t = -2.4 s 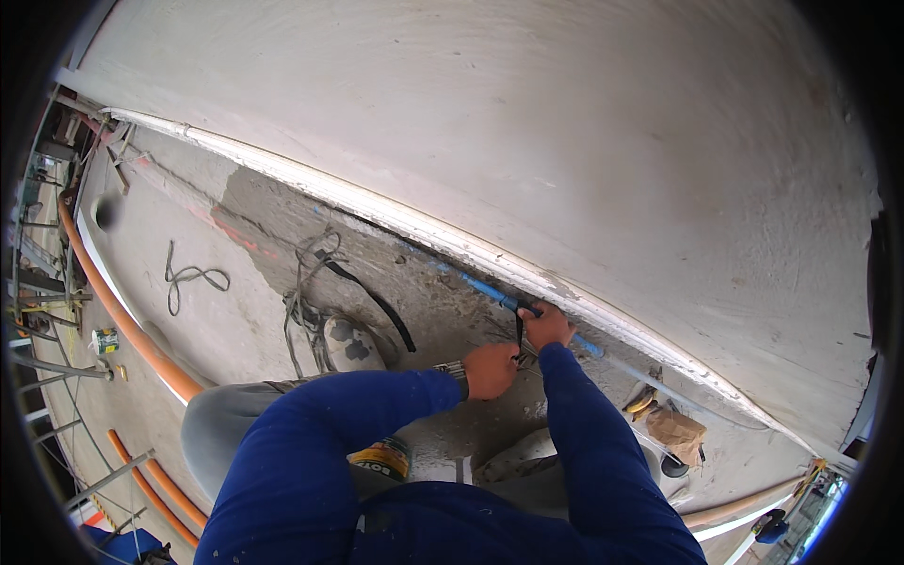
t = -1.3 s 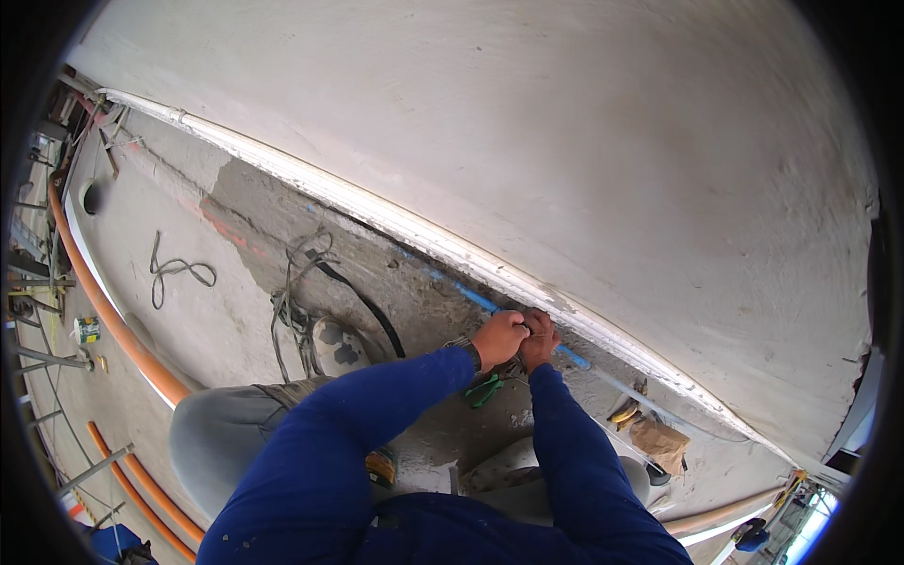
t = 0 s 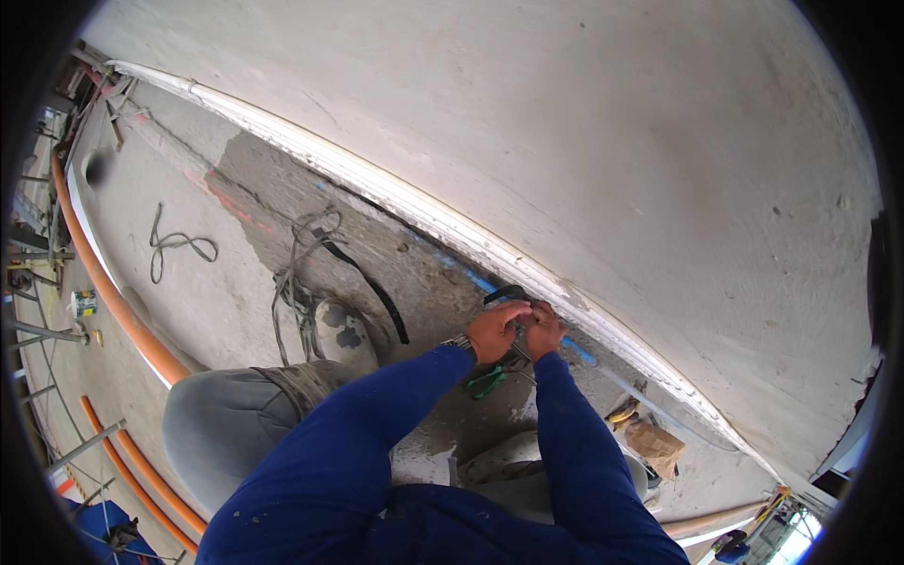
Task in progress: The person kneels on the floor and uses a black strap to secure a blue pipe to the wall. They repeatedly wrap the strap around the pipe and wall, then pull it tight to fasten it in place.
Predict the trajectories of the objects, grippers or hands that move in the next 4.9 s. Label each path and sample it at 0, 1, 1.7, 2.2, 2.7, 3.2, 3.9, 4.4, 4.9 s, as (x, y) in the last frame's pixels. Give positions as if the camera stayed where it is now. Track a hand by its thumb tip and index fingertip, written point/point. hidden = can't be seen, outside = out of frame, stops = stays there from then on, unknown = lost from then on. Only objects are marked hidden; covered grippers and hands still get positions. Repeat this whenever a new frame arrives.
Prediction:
black rubber strap: (508, 294) (524, 302) (521, 313) (525, 307) (523, 312) (521, 317) (527, 306) (527, 304) (516, 309)
left hand: (508, 326)/(528, 309) (514, 321)/(515, 305) (498, 322)/(499, 313) (505, 315)/(511, 294) (516, 319)/(524, 308) (514, 331)/(512, 332) (524, 304)/(513, 313) (523, 302)/(515, 302) (503, 322)/(507, 312)

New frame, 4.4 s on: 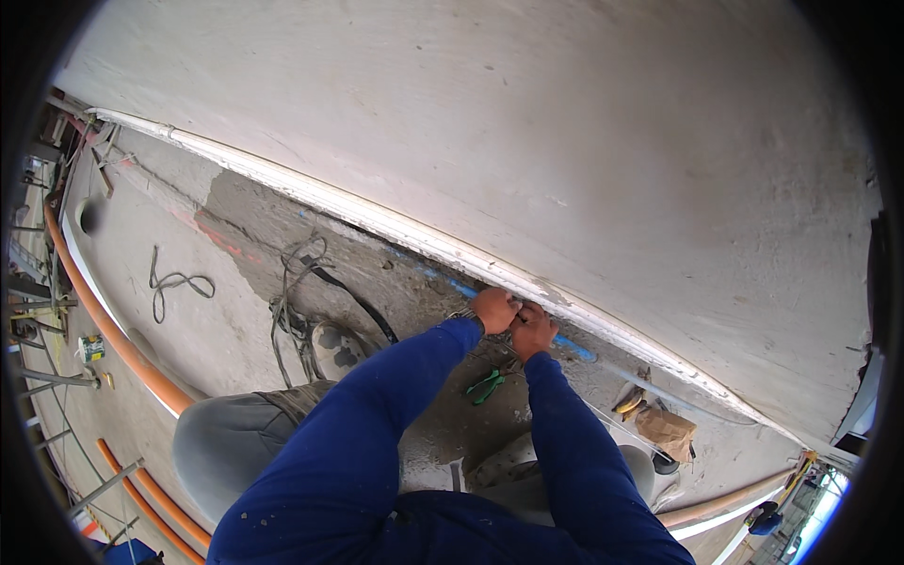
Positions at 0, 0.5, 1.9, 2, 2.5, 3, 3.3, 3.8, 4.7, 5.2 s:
black rubber strap: (518, 307) (508, 312) (508, 316) (510, 315) (511, 309) (501, 317) (502, 322) (516, 313) (511, 309) (507, 309)
left hand: (515, 305)/(507, 306) (497, 327)/(500, 316) (505, 331)/(505, 308) (504, 327)/(505, 305) (507, 312)/(503, 305) (495, 334)/(492, 336) (501, 344)/(496, 346) (516, 306)/(512, 301) (498, 339)/(505, 312) (491, 353)/(490, 349)

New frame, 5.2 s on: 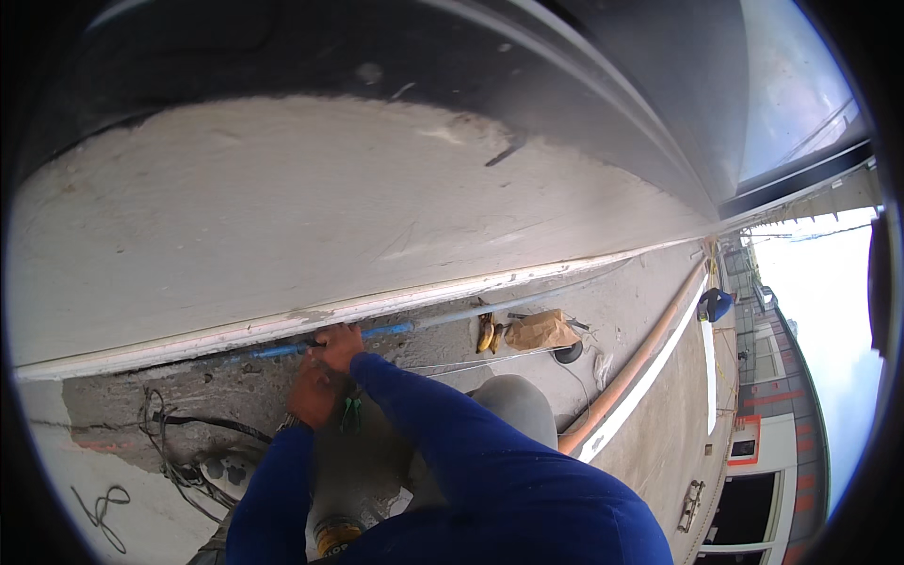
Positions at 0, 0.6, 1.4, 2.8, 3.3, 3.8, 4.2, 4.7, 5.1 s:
left hand: (327, 388)/(323, 385) (307, 391)/(305, 380) (306, 403)/(304, 371) (320, 350)/(329, 351) (323, 382)/(318, 360) (329, 378)/(317, 353) (331, 366)/(330, 361) (322, 375)/(322, 370) (329, 363)/(328, 364)
right hand: (309, 353)/(319, 347) (292, 350)/(295, 341) (304, 356)/(308, 345) (325, 341)/(324, 336) (328, 341)/(322, 337) (328, 350)/(323, 340) (327, 352)/(323, 339) stops

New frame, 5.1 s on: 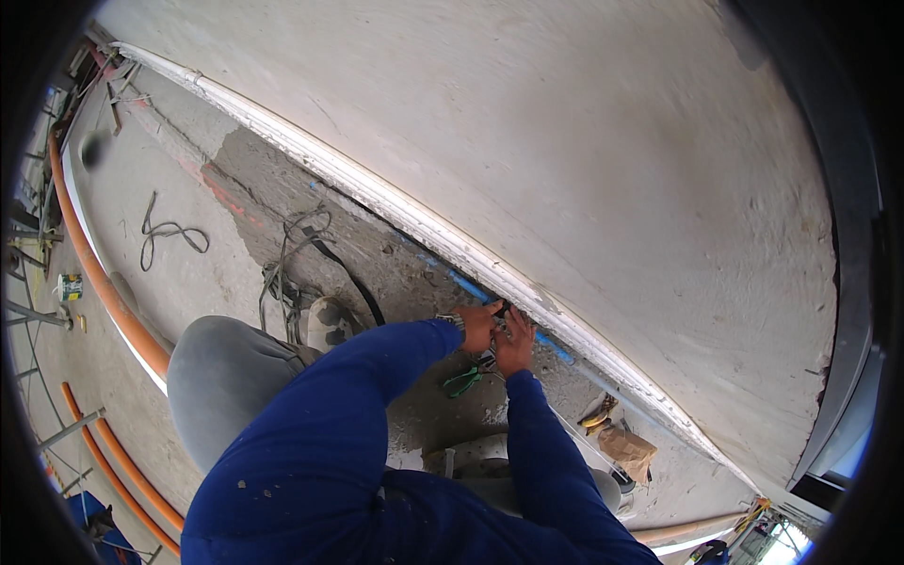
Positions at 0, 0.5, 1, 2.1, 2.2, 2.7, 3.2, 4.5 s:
right hand: (494, 331)/(501, 316) (516, 324)/(520, 312) (510, 319)/(515, 308) (513, 312)/(517, 308) (511, 312)/(514, 308) (512, 316)/(514, 315) (513, 313)/(515, 311) (509, 316)/(512, 319)

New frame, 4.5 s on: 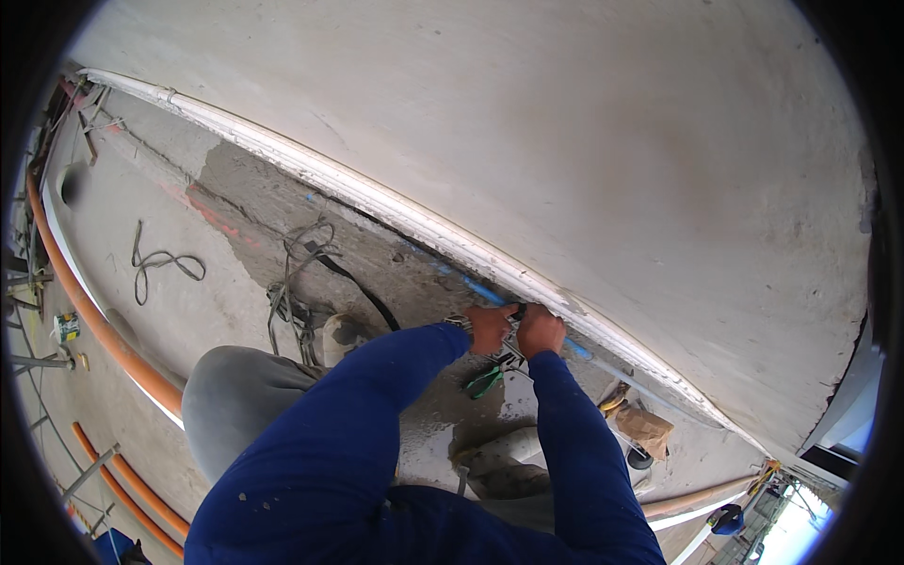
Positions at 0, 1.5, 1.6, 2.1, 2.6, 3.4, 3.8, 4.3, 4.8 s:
left hand: (495, 340)/(492, 340) (503, 324)/(517, 303) (503, 325)/(517, 303) (501, 320)/(517, 298) (496, 319)/(512, 296) (405, 314)/(424, 289) (385, 402)/(434, 358) (391, 394)/(417, 356) (401, 395)/(427, 357)
right hand: (527, 314)/(530, 317) (528, 308)/(530, 309) (528, 309)/(531, 308) (527, 352)/(531, 341) (543, 349)/(556, 328) (518, 349)/(539, 318) stops

